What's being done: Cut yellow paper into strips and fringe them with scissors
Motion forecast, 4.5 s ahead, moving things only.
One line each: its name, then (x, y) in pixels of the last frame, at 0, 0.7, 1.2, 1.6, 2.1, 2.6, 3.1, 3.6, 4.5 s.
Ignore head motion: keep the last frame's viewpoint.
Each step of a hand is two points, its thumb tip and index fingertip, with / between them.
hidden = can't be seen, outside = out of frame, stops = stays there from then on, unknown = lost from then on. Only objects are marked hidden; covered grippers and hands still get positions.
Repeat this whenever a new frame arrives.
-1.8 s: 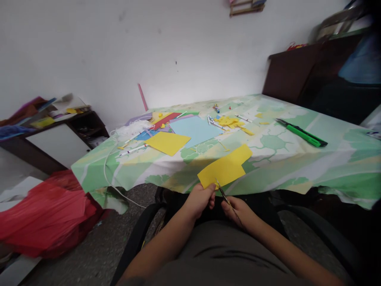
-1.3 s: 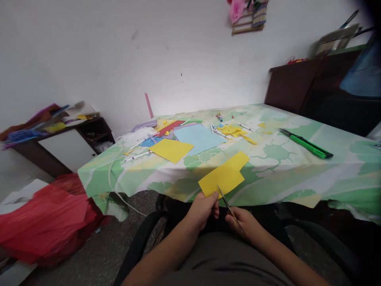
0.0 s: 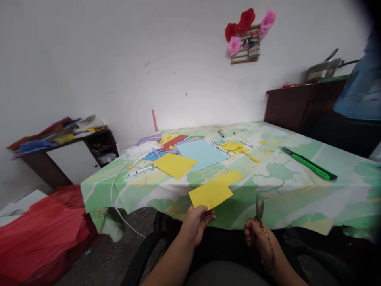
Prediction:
gold-handled scissors: (259, 218) (255, 206) (275, 200) (258, 167) (258, 152) (236, 203) (241, 205) (240, 202) (238, 192)
notched yellow paper sheet: (214, 191) (212, 180) (206, 159) (224, 170) (229, 159) (231, 161) (242, 168) (238, 169) (241, 171)
left hand: (209, 208)/(206, 203) (201, 189)/(197, 188) (195, 157)/(199, 150) (212, 159)/(219, 155) (222, 158)/(222, 160) (222, 165)/(223, 167) (235, 175)/(233, 183) (231, 172)/(229, 180) (229, 166)/(226, 175)
right hand: (249, 220)/(245, 228) (244, 209)/(240, 211) (258, 202)/(254, 203) (239, 175)/(242, 174) (240, 158)/(247, 161) (226, 208)/(232, 219) (232, 207)/(232, 216) (232, 206)/(230, 215) (231, 197)/(230, 209)

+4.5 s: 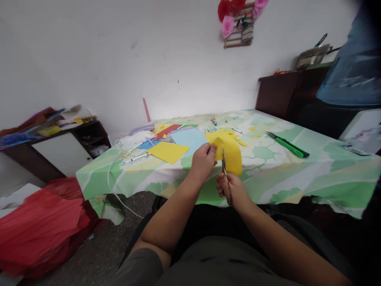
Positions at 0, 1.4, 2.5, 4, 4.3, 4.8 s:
gold-handled scissors: (224, 169) (222, 164) (221, 162) (219, 150) (215, 146) (233, 134)
notched yellow paper sheet: (227, 150) (220, 148) (219, 110) (219, 129) (214, 130) (223, 153)
left hand: (217, 146)/(215, 155) (217, 142)/(215, 148) (216, 137)/(215, 144) (216, 135)/(216, 140) (211, 136)/(211, 138) (198, 141)/(199, 139)
right hand: (218, 172)/(218, 183) (216, 166)/(214, 177) (210, 171)/(215, 172) (212, 151)/(214, 162) (210, 145)/(213, 156) (235, 123)/(220, 138)

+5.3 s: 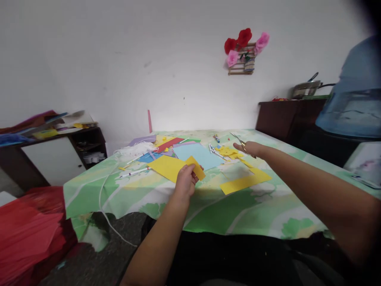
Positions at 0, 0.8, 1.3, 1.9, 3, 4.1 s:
gold-handled scissors: (242, 144) (250, 171) (264, 182) (289, 201) (277, 193) (251, 214)
notched yellow paper sheet: (247, 181) (239, 171) (248, 171) stops
small yellow paper strip: (196, 168) (200, 191) (230, 207) (227, 217) (253, 190) (239, 204)
left hand: (195, 166)/(195, 165) (199, 188)/(201, 189) (233, 204)/(234, 206) (232, 214)/(231, 217) (257, 182)/(254, 179) (248, 204)/(244, 196)
right hand: (233, 150)/(242, 156) (243, 177)/(253, 178) unknown

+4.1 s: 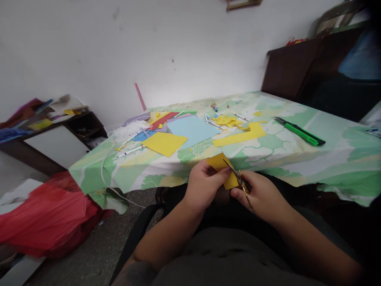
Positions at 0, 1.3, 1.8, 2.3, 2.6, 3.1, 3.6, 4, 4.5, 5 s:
gold-handled scissors: (239, 178) (234, 190) (235, 185) (279, 164) (261, 171) (256, 168) (253, 122) (245, 131) (213, 173) (215, 177)
small yellow paper strip: (223, 170) (224, 186) (222, 178) (236, 183) (231, 196) (223, 208) (225, 192) (202, 188) (199, 184) (204, 189)
left hand: (232, 170)/(230, 162) (230, 184)/(228, 181) (226, 172)/(228, 172) (244, 174)/(244, 176) (236, 181)/(233, 185) (231, 188)/(228, 193) (219, 174)/(217, 175) (204, 171)/(202, 170) (200, 171)/(203, 168) (207, 173)/(207, 175)
right hand: (228, 191)/(233, 184) (220, 205)/(225, 197) (229, 204)/(222, 189) (246, 173)/(251, 172) (234, 182)/(239, 179) (233, 183)/(241, 181) (242, 129)/(246, 130) (234, 138)/(237, 146) (205, 186)/(211, 183) (206, 190)/(212, 188)

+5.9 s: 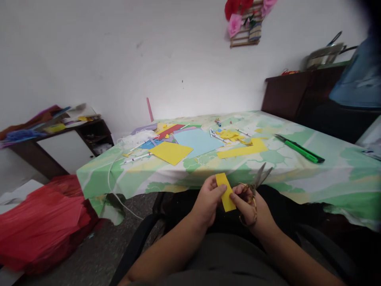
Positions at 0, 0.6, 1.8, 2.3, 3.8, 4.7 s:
gold-handled scissors: (254, 188) (234, 195) (243, 179) (221, 134) (219, 140) (219, 140)
small yellow paper strip: (226, 192) (212, 190) (213, 186) (208, 136) stops
left hand: (227, 185)/(224, 177) (214, 181)/(215, 181) (221, 172)/(222, 174) (213, 131)/(213, 135) (212, 136)/(214, 137) (212, 134)/(213, 138)
right hand: (231, 193)/(237, 194) (225, 200)/(229, 205) (236, 186)/(245, 188) (218, 138)/(225, 140) (217, 145)/(223, 145) (217, 145)/(225, 146)

